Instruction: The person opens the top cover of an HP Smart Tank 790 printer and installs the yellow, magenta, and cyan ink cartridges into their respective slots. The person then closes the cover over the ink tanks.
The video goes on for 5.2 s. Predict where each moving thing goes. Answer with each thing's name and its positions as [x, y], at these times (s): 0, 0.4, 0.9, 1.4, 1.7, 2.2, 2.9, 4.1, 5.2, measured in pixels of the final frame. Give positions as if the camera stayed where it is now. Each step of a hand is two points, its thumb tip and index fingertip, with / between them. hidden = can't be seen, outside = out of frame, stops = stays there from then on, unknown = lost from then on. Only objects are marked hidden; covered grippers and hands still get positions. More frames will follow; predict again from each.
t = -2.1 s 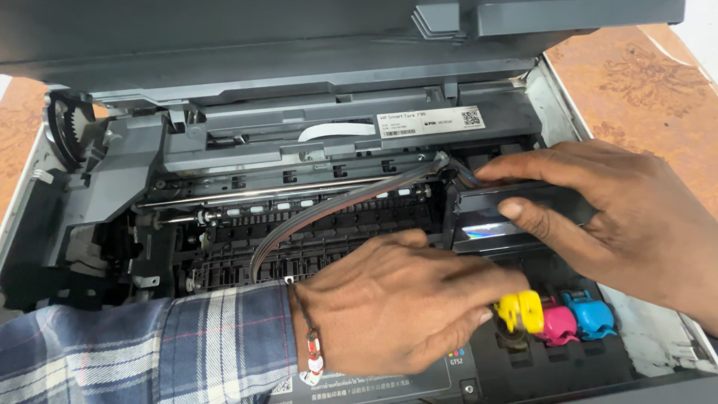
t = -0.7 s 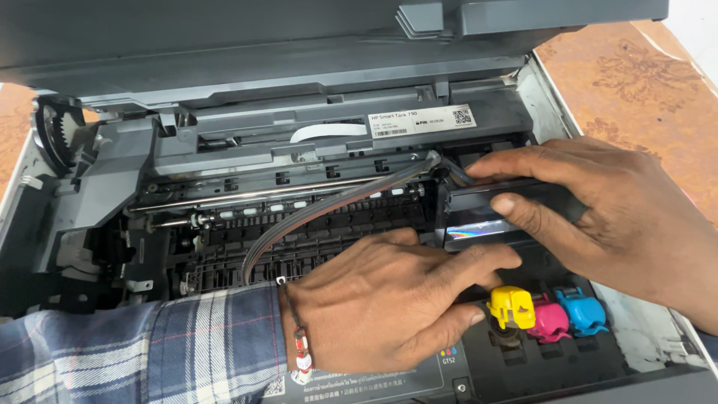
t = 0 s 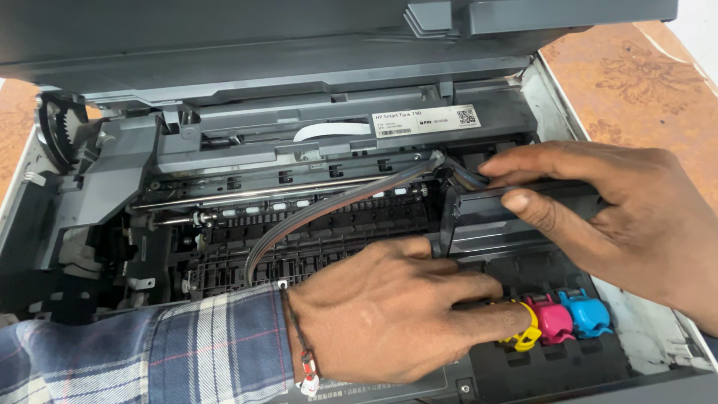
yellow ink tank cap: [523, 325] [525, 325] [523, 327] [522, 327] [522, 325] [512, 288] [512, 288] [507, 285] [490, 275]
black ink tank cover: [516, 218] [523, 219] [520, 222] [514, 212] [513, 210] [527, 207] [551, 194] [529, 208] [510, 209]
left hand: [465, 336]/[529, 317] [472, 334]/[530, 315] [463, 338]/[529, 315] [464, 340]/[535, 316] [460, 343]/[529, 317] [486, 338]/[481, 261] [565, 307]/[565, 213] [477, 299]/[505, 250] [467, 329]/[529, 279]
right hand: [509, 204]/[498, 168] [516, 207]/[510, 178] [515, 208]/[506, 187] [528, 174]/[505, 165] [535, 164]/[502, 166] [580, 136]/[532, 137] [576, 126]/[524, 138] [612, 121]/[523, 142] [547, 155]/[506, 153]

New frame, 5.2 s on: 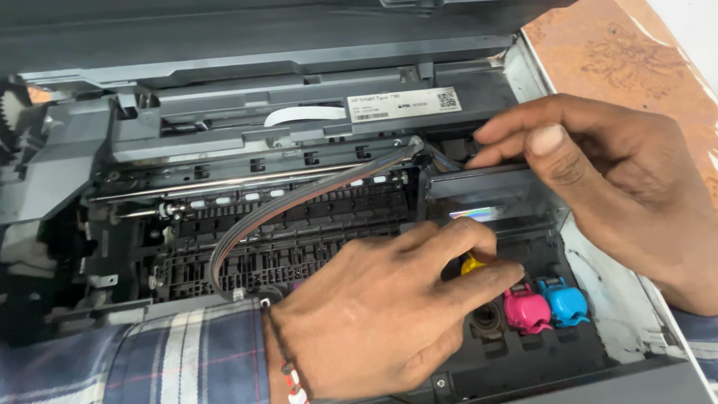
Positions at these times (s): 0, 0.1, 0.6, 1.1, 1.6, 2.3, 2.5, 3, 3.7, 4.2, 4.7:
yellow ink tank cap: [473, 267] [475, 265] [492, 313] [485, 310] [497, 309] [478, 277] [489, 283] [502, 312] [495, 291] [492, 290] [502, 308]
left hand: [451, 325]/[514, 272] [454, 326]/[515, 270] [470, 378]/[535, 329] [456, 373]/[569, 311] [456, 348]/[543, 330] [465, 327]/[529, 264] [468, 316]/[500, 239] [452, 317]/[530, 266] [479, 336]/[510, 248] [465, 319]/[506, 252] [475, 361]/[511, 285]
right hand: [533, 140]/[490, 139] [528, 140]/[490, 140] [514, 152]/[487, 144] [515, 153]/[492, 144] [510, 158]/[487, 148] [503, 165]/[481, 153] [505, 159]/[482, 150] [507, 159]/[485, 152] stops

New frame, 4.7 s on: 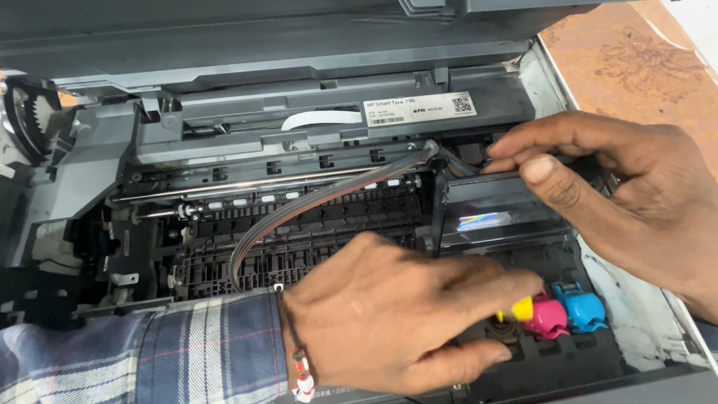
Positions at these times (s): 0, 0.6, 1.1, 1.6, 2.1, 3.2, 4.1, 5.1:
yellow ink tank cap: [517, 309] [506, 293] [515, 330] [515, 312] [501, 281] [499, 286] [504, 288] [508, 300]
left hand: [491, 359]/[527, 286] [471, 314]/[503, 264] [488, 371]/[549, 311] [480, 374]/[528, 327] [479, 321]/[481, 260] [463, 305]/[510, 240] [469, 296]/[542, 232] [476, 319]/[549, 259]

